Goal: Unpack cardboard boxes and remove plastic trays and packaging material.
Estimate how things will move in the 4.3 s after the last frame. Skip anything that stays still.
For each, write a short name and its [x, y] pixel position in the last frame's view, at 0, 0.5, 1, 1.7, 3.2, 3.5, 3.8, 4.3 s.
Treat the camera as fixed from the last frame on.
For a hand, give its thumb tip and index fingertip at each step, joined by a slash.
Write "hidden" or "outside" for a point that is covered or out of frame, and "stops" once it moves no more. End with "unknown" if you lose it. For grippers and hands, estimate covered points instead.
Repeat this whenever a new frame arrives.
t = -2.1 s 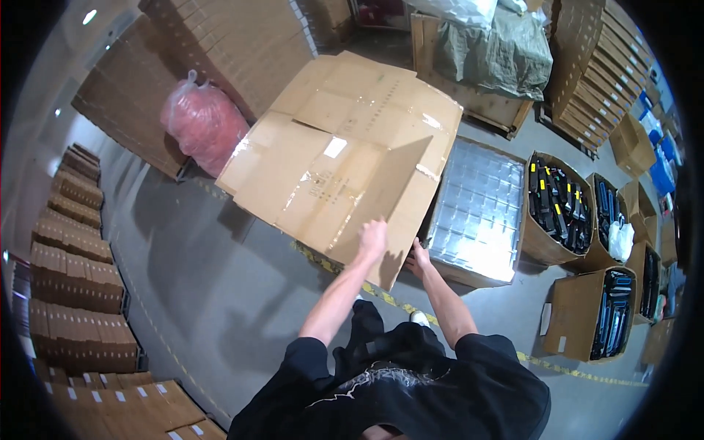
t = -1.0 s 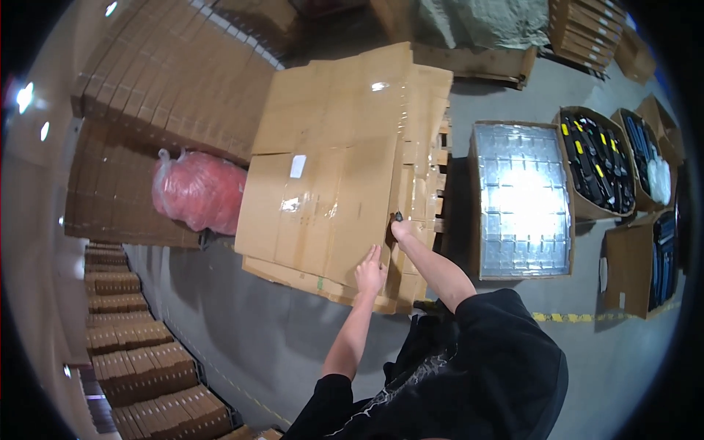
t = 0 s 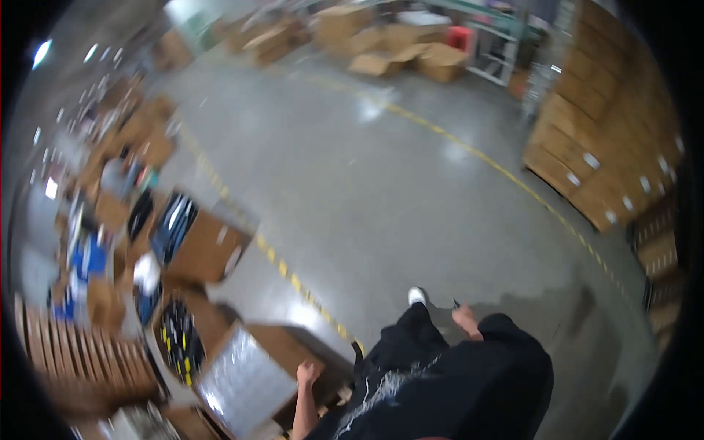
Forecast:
black box cutter: [456, 305] [510, 306] [535, 230] [594, 187] stops
left hand: [316, 364]/[318, 362] [432, 239]/[432, 241] [456, 184]/[453, 188] [533, 136]/[531, 141] [529, 112]/[524, 115] [549, 126]/[543, 123] [552, 130]/[546, 124] [517, 125]/[512, 133]
right hand: [455, 313]/[457, 315] [504, 312]/[504, 315] [533, 229]/[532, 232] [593, 185]/[595, 190] [600, 185]/[599, 187] [598, 181]/[599, 186] [599, 190]/[599, 195] [598, 185]/[595, 192]

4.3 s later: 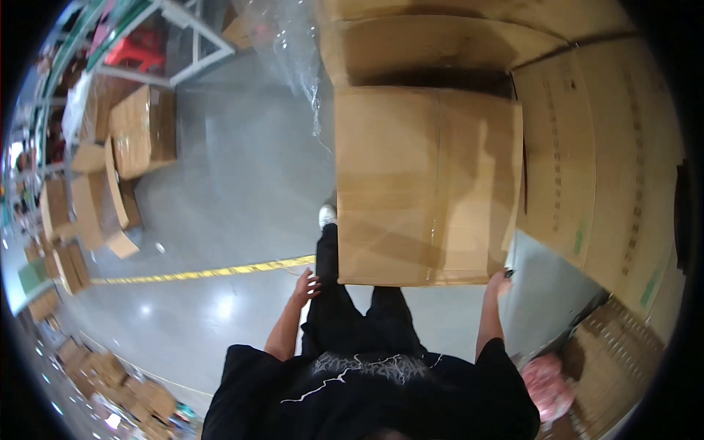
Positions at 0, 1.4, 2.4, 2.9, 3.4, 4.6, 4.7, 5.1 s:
black box cutter: [508, 273] [553, 100] [569, 136] [510, 98] [527, 175] [109, 97] [129, 123] [132, 139]
taped cardboard box: [429, 187] [405, 198] [351, 196] [346, 195] [302, 180] [132, 133] [136, 129] [131, 122]
left hand: [310, 267]/[314, 270] [340, 265]/[348, 259] [337, 275]/[357, 282] [340, 279]/[359, 281] [321, 270]/[337, 267] [110, 217]/[117, 207] [109, 200]/[116, 193] [137, 218]/[144, 222]
right hand: [510, 267]/[504, 276] [539, 106]/[544, 110] [548, 124]/[558, 123] [488, 84]/[500, 86] [486, 90]/[484, 104] [111, 106]/[114, 102] [126, 120]/[127, 116] [129, 147]/[134, 133]

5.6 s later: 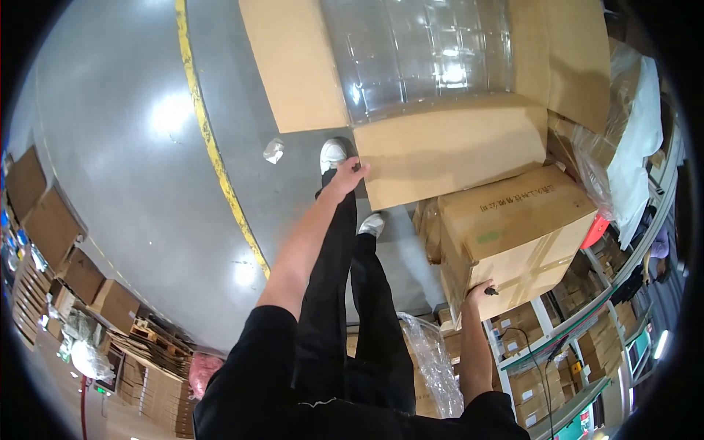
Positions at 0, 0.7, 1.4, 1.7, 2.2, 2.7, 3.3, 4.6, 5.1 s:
black box cutter: [491, 290] [496, 231] [497, 157] [431, 188] [284, 48] [549, 73] [611, 39] hidden hidden
open cardboard box: [429, 60] [352, 52] [328, 60] [323, 38] outside hidden hidden hidden hidden
stack of clear plastic trays: hidden hidden hidden hidden hidden outside outside outside [533, 11]
left hand: [370, 170]/[365, 167] [183, 143]/[190, 145] [274, 192]/[262, 185] [167, 108]/[155, 100] [220, 144]/[194, 121] [339, 55]/[328, 35] outside outside outside
right hand: [489, 281]/[490, 283] [495, 217]/[515, 220] [490, 156]/[505, 165] [418, 180]/[416, 180] [267, 59]/[264, 62] [548, 74]/[547, 74] [607, 33]/[607, 37] unknown

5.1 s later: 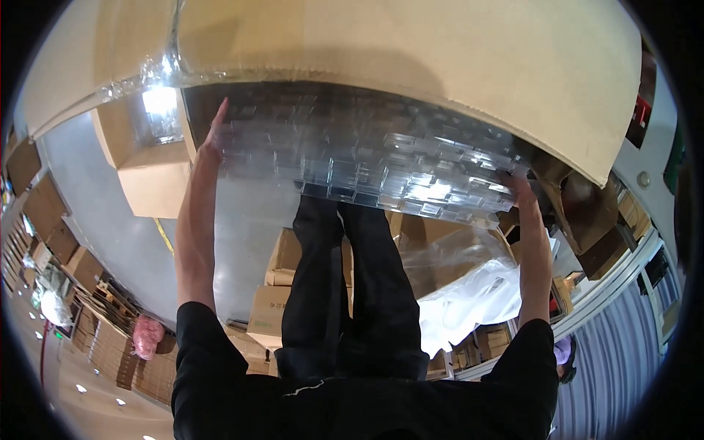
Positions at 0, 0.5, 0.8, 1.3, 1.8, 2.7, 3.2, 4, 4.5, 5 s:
black box cutter: hidden hidden hidden hidden hidden hidden hidden outside [180, 32] [180, 44]
stack of clear plastic trays: [368, 159] [371, 148] [377, 130] [352, 161] [276, 285] [95, 134] [110, 104] [155, 82] [169, 76] [172, 77]
left hand: [223, 105]/[240, 110] [234, 160]/[239, 106] [234, 129]/[253, 111] [213, 169]/[218, 155] [175, 322]/[184, 319] [137, 235]/[140, 220] [139, 204]/[146, 190] [190, 158]/[197, 161] [198, 169]/[212, 164] [220, 190]/[229, 184]
right hand: [505, 161]/[497, 161] [513, 172]/[499, 166] [536, 145]/[527, 136] [499, 181]/[485, 178] [502, 319]/[486, 277] unknown

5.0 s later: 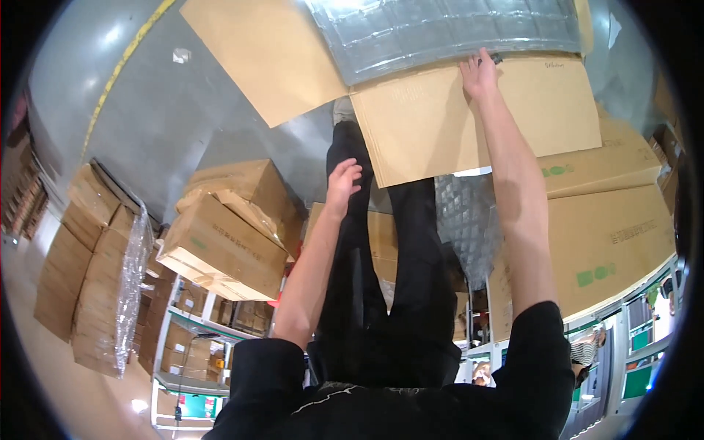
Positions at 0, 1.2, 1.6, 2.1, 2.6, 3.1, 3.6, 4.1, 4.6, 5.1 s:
black box cutter: [495, 59] [466, 287] [462, 277] [440, 337] [487, 355] [667, 200] [667, 147] [387, 197] [183, 136] [104, 79]
stack of clear plastic trays: [445, 27] outside outside outside outside outside hidden hidden hidden hidden
stack of clear plastic trays: [468, 220] [469, 226] [453, 230] [399, 326] [288, 384] [493, 81] outside outside hidden hidden
left hand: [355, 166]/[356, 160] [495, 186]/[489, 149] [432, 187]/[442, 167] [274, 332]/[272, 302] [158, 375]/[139, 349] [293, 164]/[288, 137] [325, 126]/[327, 129] [273, 247]/[282, 244] [182, 239]/[187, 235] [191, 226]/[193, 218]
right hand: [482, 47]/[477, 48] [474, 292]/[470, 287] [474, 275]/[470, 271] [433, 335]/[438, 327] [476, 358]/[486, 341] [659, 197]/[664, 180] [641, 113]/[638, 111] [387, 207]/[390, 187] [190, 150]/[198, 141] [110, 85]/[112, 87]

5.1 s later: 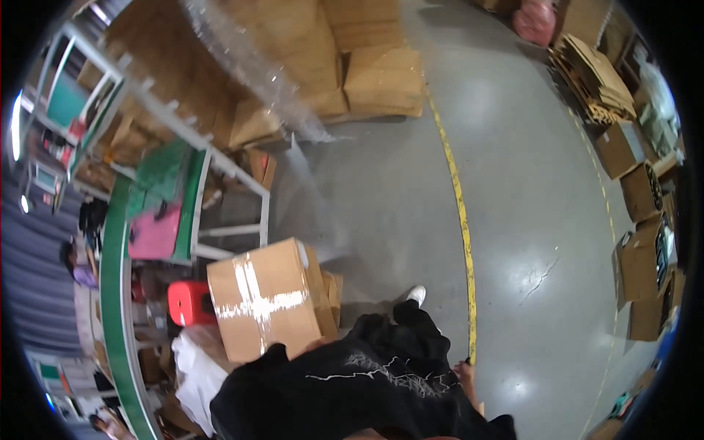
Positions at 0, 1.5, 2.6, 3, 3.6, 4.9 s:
black box cutter: [466, 362] [429, 96] [433, 93] [429, 87] [425, 57] [309, 24]
taped cardboard box: [383, 80] [384, 93] [387, 105] [388, 105] [390, 108] [366, 120]
left hand: [330, 330]/[335, 331] [343, 92]/[340, 95] [356, 86]/[346, 89] [356, 90]/[345, 88] [342, 99]/[349, 103] [451, 160]/[442, 161]
right hand: [460, 360]/[459, 362] [427, 96]/[433, 97] [429, 92]/[437, 92] [425, 89]/[433, 86] [422, 56]/[424, 62] [305, 27]/[304, 28]

